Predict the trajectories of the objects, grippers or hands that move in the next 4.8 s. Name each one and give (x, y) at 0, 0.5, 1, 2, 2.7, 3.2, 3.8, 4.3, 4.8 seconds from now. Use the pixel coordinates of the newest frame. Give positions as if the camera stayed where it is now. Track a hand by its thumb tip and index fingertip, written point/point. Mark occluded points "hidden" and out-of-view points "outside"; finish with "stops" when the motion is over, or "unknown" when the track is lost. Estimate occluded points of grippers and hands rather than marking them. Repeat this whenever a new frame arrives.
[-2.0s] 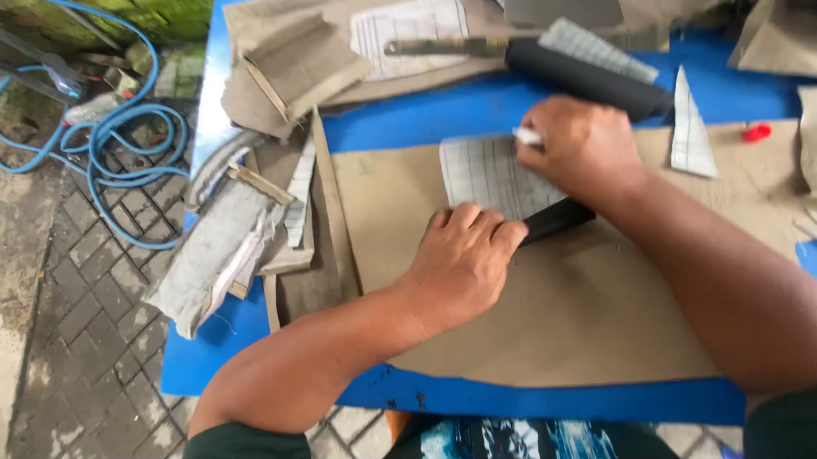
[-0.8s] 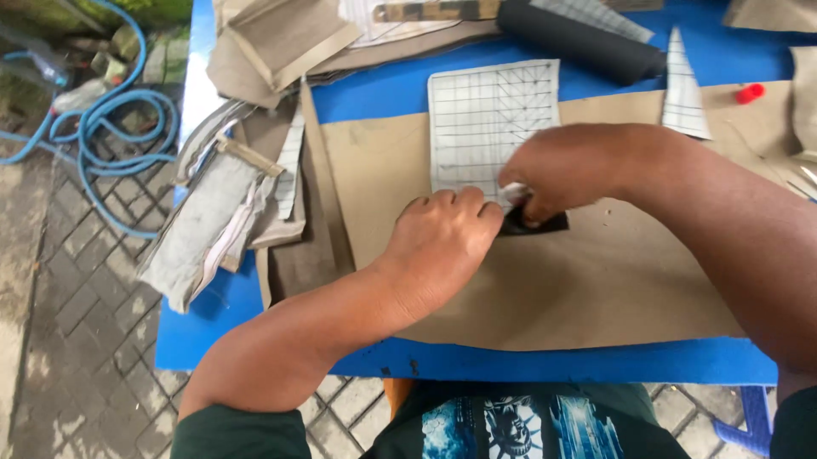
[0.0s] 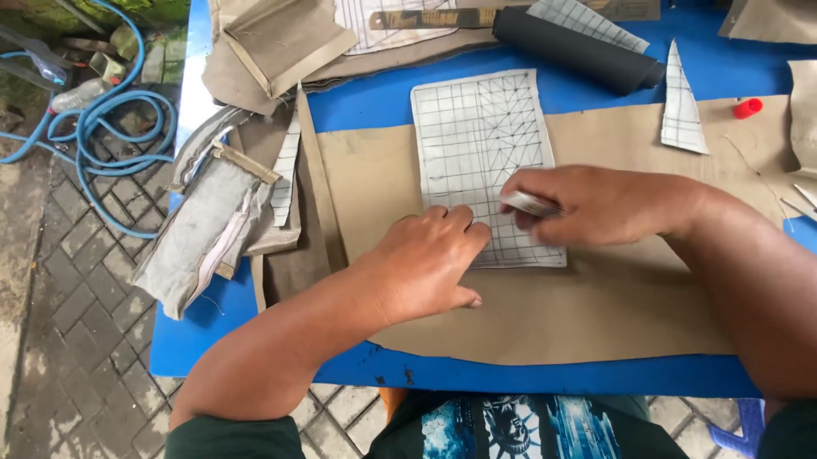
small white glue tube: (527, 204) (495, 226) (461, 259) (490, 229) (542, 231) (537, 249) (543, 210) (545, 206) (502, 196)
left hand: (473, 305)/(470, 243) (442, 273)/(479, 239) (432, 267)/(443, 255) (440, 266)/(449, 246) (439, 262)/(479, 229) (473, 318)/(461, 257) (452, 238)/(451, 235) (472, 254)/(511, 231) (523, 340)/(508, 237)
right hand: (534, 232)/(512, 228) (485, 255)/(472, 224) (449, 278)/(441, 256) (478, 245)/(464, 223) (541, 249)/(532, 253) (546, 301)/(527, 260) (534, 229)/(532, 211) (539, 227)/(541, 209) (496, 217)/(475, 201)

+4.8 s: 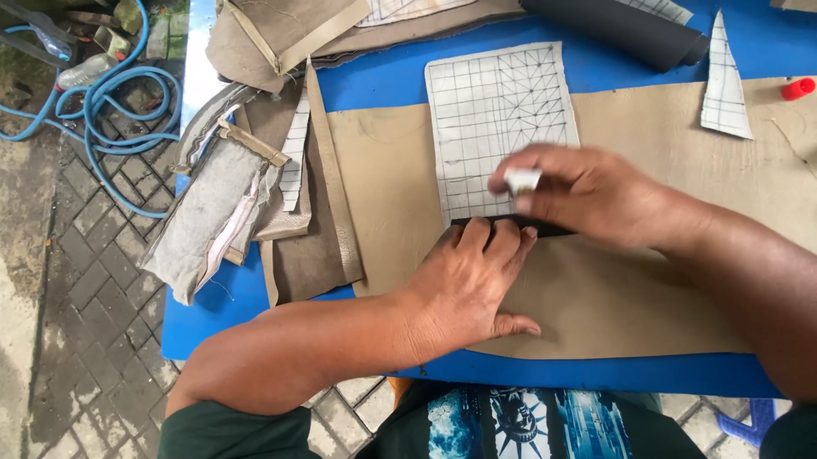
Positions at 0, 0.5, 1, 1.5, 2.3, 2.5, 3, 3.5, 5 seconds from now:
black sheet with white grid backing: (506, 143) (507, 139) (509, 142) (506, 140) (502, 131) (502, 131) (504, 130) (508, 133) (507, 169)
small white glue tube: (522, 182) (496, 204) (579, 182) (573, 199) (563, 161) (547, 146) (484, 181) (594, 151) (561, 221)
left hand: (539, 333)/(527, 225) (541, 333)/(524, 226) (547, 319)/(538, 216) (494, 240)/(508, 216) (548, 313)/(521, 201) (552, 324)/(523, 209) (555, 323)/(516, 210) (546, 291)/(532, 195) (545, 313)/(535, 226)
right hand: (516, 204)/(493, 187) (485, 220)/(473, 199) (575, 202)/(560, 187) (572, 218)/(560, 210) (560, 192)/(558, 167) (525, 159)/(503, 137) (479, 188)/(468, 178) (585, 174)/(583, 158) (568, 235)/(557, 230)

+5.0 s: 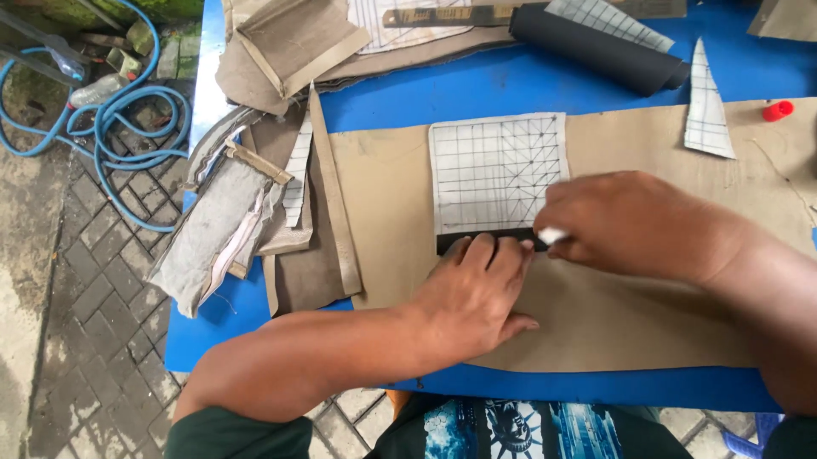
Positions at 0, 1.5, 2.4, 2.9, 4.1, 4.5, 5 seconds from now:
black sheet with white grid backing: (499, 185) (504, 184) (501, 172) (501, 172) (501, 173) (500, 168) (501, 161)
small white glue tube: (551, 235) (589, 189) (551, 199) (536, 170) (557, 166) (578, 162) (556, 174)
left hand: (537, 324)/(526, 240) (543, 336)/(528, 238) (509, 250)/(520, 216) (546, 320)/(519, 216) (544, 318)/(519, 215) (538, 316)/(519, 211) (478, 193)/(488, 180)
right hand: (559, 249)/(548, 244) (575, 215)/(573, 193) (553, 206)/(549, 199) (540, 187)/(512, 168) (552, 176)/(552, 182) (580, 179)/(581, 170) (551, 188)/(537, 175)

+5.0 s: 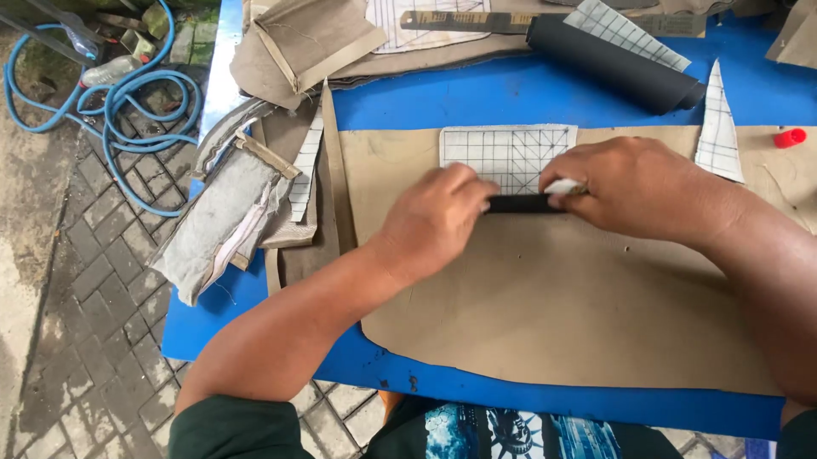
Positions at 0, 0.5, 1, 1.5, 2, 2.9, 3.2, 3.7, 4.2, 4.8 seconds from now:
black sheet with white grid backing: (508, 171) (509, 166) (517, 203) (507, 198) (518, 202) (516, 188) (518, 188) (487, 189) (518, 187) (519, 186)
small white glue tube: (562, 187) (553, 193) (550, 186) (481, 200) (598, 183) (559, 167) (552, 143) (485, 169) (602, 159) hidden
left hand: (483, 201)/(494, 189) (478, 191)/(471, 187) (542, 330)/(517, 229) (547, 341)/(512, 234) (533, 316)/(517, 228) (524, 285)/(516, 203) (537, 299)/(516, 204) stops
right hand: (556, 201)/(543, 187) (555, 206)/(546, 181) (540, 195)/(536, 200) (475, 208)/(463, 197) (577, 198)/(573, 205) (553, 192)/(545, 164) (530, 154)/(518, 124) (483, 170)/(470, 164) (598, 157)/(585, 175) (540, 169)/(518, 136)

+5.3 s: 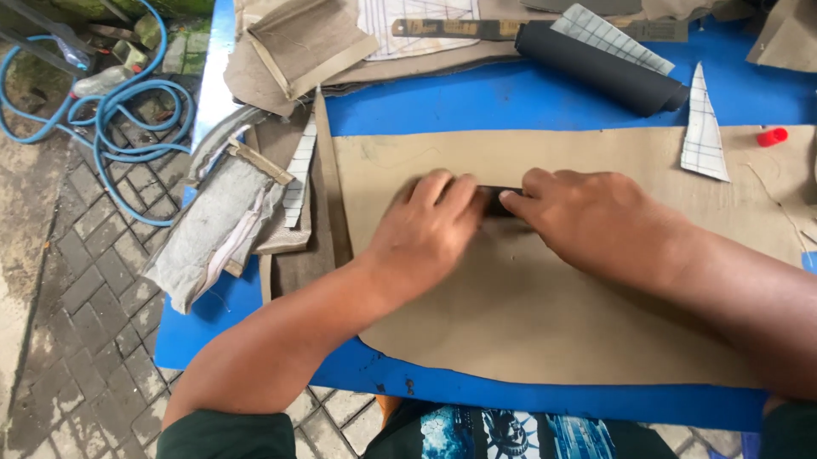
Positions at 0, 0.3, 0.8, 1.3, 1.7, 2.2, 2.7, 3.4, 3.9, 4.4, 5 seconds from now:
black sheet with white grid backing: (495, 200) (503, 195) (516, 208) (507, 205) (508, 220) (532, 241) (507, 168) (494, 173) (486, 175) stops
small white glue tube: hidden hidden (563, 186) (585, 180) (572, 195) (563, 170) (597, 131) (571, 123) (521, 233) (490, 263) (521, 252)
left hand: (462, 199)/(475, 197) (443, 190)/(467, 187) (480, 212)/(499, 206) (452, 223)/(466, 191) (460, 189)/(471, 177) (507, 277)/(504, 218) (494, 262)/(490, 195) (481, 227)/(481, 254) (457, 278)/(484, 248) (449, 277)/(457, 258) (469, 281)/(482, 244)
right hand: (551, 207)/(518, 203) (544, 201)/(547, 193) (553, 206)/(537, 195) (569, 205)/(552, 187) (546, 221)/(548, 216) (530, 192)/(529, 186) (557, 122)/(575, 117) (547, 145)/(556, 149) (505, 263)/(494, 253) (468, 283)/(464, 275) (504, 283)/(494, 274)

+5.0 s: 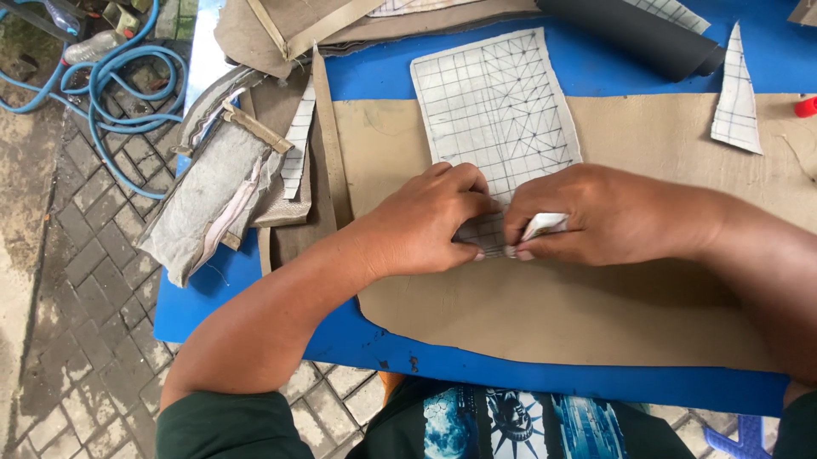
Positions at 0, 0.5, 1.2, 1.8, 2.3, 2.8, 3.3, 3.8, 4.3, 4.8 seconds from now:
black sheet with white grid backing: (502, 143) (504, 143) (500, 132) (505, 129) (501, 130) (502, 129) (506, 129) (502, 122) (498, 119) (509, 146)
small white glue tube: (540, 227) (602, 200) (579, 175) (575, 177) (514, 177) (520, 176) (611, 141) (591, 161) (570, 177) (573, 201)
left hand: (480, 258)/(495, 219) (477, 257)/(502, 207) (487, 214)/(490, 206) (551, 320)/(542, 223) (556, 334)/(554, 233) (557, 332)/(555, 236) (557, 323)/(560, 216) (482, 218)/(516, 190) (476, 193)/(478, 204) (547, 315)/(544, 224)
right hand: (521, 259)/(510, 250) (586, 226)/(569, 226) (571, 195)/(556, 184) (575, 202)/(576, 188) (494, 194)/(484, 177) (499, 197)/(493, 191) (593, 162)/(579, 170) (573, 178)/(572, 186) (562, 196)/(548, 167) (575, 223)/(571, 213)

